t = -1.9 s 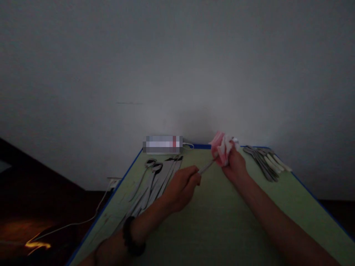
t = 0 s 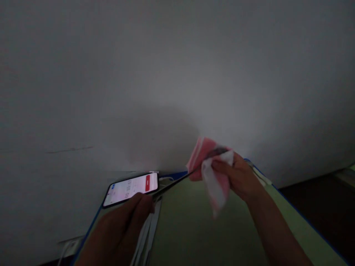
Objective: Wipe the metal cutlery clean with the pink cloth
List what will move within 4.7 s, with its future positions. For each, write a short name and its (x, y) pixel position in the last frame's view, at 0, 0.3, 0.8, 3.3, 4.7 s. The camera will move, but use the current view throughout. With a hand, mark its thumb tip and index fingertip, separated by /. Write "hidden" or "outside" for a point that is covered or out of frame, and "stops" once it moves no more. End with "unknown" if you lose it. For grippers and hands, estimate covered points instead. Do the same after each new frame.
pink and white striped cloth: (211, 170) (217, 196) (238, 236) (201, 187) (229, 261)
long metal spoon: (183, 178) (184, 194) (194, 219) (208, 178) (186, 243)
left hand: (152, 201)/(152, 212) (148, 205)/(153, 202) (152, 225)/(155, 216) (195, 220)/(185, 223) (83, 226)/outside
right hand: (214, 164)/(210, 157) (218, 189)/(210, 190) (229, 221)/(225, 228) (211, 175)/(200, 180) (215, 249)/(217, 249)

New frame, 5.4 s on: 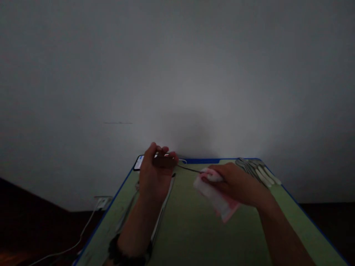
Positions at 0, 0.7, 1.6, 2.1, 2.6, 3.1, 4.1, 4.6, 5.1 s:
pink and white striped cloth: (216, 194) (210, 193) (228, 201) (233, 197) (248, 198) (239, 203) (244, 195) (221, 204) (224, 207)
long metal spoon: (191, 170) (202, 178) (210, 184) (213, 185) (225, 181) (220, 188) (203, 178) (201, 186) (202, 187)
left hand: (157, 145)/(160, 151) (195, 162)/(198, 158) (202, 186)/(213, 174) (200, 196)/(199, 174) (212, 181)/(220, 179) (217, 191)/(218, 189) (188, 181)/(187, 182) (204, 189)/(203, 191) (200, 187)/(198, 191)
right hand: (207, 180)/(208, 185) (205, 182)/(207, 184) (213, 191)/(216, 193) (221, 190)/(225, 192) (235, 188)/(237, 194) (227, 195)/(232, 201) (231, 183)/(230, 188) (211, 192)/(213, 196) (212, 192)/(216, 198)

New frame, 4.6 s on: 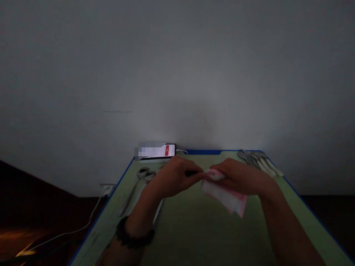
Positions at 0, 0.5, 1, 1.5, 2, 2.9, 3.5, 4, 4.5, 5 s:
pink and white striped cloth: (223, 192) (225, 195) (223, 185) (240, 183) (222, 178) (216, 146) (211, 148) (222, 143) (215, 149) (211, 168)
long metal spoon: (202, 174) (204, 175) (203, 161) (198, 160) (186, 147) (192, 168) (197, 183) (213, 166) (209, 166) (197, 159)
left hand: (206, 177)/(204, 179) (201, 175)/(200, 179) (193, 152)/(198, 147) (181, 150)/(183, 150) (195, 148)/(196, 146) (201, 157)/(204, 166) (210, 167)/(210, 179) (212, 174)/(212, 185) (212, 171)/(208, 182) (195, 166)/(193, 176)
right hand: (213, 180)/(215, 185) (214, 181)/(217, 186) (212, 171)/(218, 178) (226, 170)/(229, 177) (212, 163)/(216, 172) (228, 134)/(215, 134) (221, 140)/(207, 144) (231, 139)/(222, 143) (225, 141)/(217, 151) (215, 159)/(213, 160)

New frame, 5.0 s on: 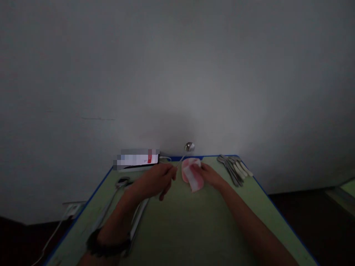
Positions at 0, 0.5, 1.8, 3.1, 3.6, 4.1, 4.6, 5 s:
pink and white striped cloth: (192, 174) (198, 178) (198, 178) (179, 179) (172, 183) (184, 176) (193, 179) (193, 179)
long metal spoon: (179, 166) (210, 180) (232, 169) hidden hidden hidden hidden hidden
long metal spoon: (122, 204) (122, 204) (122, 204) (122, 204) (123, 199) (149, 199) (174, 199) (178, 189)
left hand: (177, 172)/(174, 182) (205, 186)/(202, 195) (193, 196)/(200, 183) unknown
right hand: (196, 165)/(194, 166) (215, 171)/(207, 174) (231, 164)/(231, 165) (186, 181)/(188, 171) (177, 192)/(178, 182) (201, 170)/(199, 167) (203, 175)/(200, 172) (204, 170)/(198, 171)

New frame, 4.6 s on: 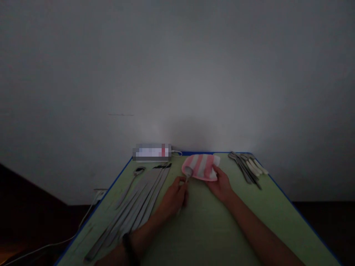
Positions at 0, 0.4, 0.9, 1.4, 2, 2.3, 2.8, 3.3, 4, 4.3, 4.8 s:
pink and white striped cloth: (201, 167) (200, 167) (199, 171) (200, 173) (201, 175) (204, 168) (198, 174) (201, 170) (201, 174) (200, 175) (206, 172)
long metal spoon: (184, 189) (187, 180) (191, 182) (192, 183) (195, 189) (191, 183) (192, 192) (199, 190) stops
left hand: (187, 183)/(189, 184) (188, 181)/(186, 178) (192, 185)/(192, 192) (193, 187)/(194, 190) (195, 193)/(198, 198) (193, 188)/(195, 193) (196, 196)/(197, 196) (197, 200)/(192, 209) (196, 198)/(193, 207) (194, 194)/(194, 199) (196, 198)/(194, 204)
right hand: (211, 166)/(209, 163) (213, 162)/(207, 162) (205, 174)/(199, 170) unknown

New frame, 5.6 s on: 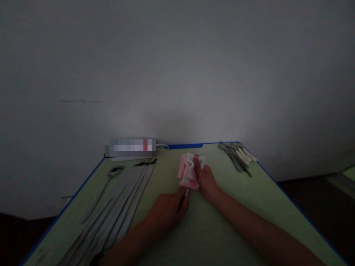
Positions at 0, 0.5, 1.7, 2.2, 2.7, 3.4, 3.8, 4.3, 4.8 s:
pink and white striped cloth: (190, 171) (196, 164) (197, 164) (195, 165) (193, 172) (206, 196) (215, 188) (222, 181) (202, 195)
long metal spoon: (189, 188) (193, 186) (191, 182) (189, 179) (193, 164) (191, 185) (198, 183) (194, 176) (193, 181)
left hand: (188, 198)/(185, 201) (193, 207)/(189, 208) (189, 197)/(187, 209) (187, 190)/(185, 202) (178, 180)/(180, 186) (176, 182)/(175, 166) (185, 193)/(183, 175) (174, 184)/(171, 168) (182, 188)/(179, 171)
right hand: (196, 161)/(190, 164) (201, 157)/(195, 158) (199, 157)/(197, 157) (197, 159)/(194, 160) (195, 161)/(189, 164) (198, 190)/(203, 195) (203, 184)/(211, 189) (211, 178)/(214, 183) (191, 189)/(200, 193)

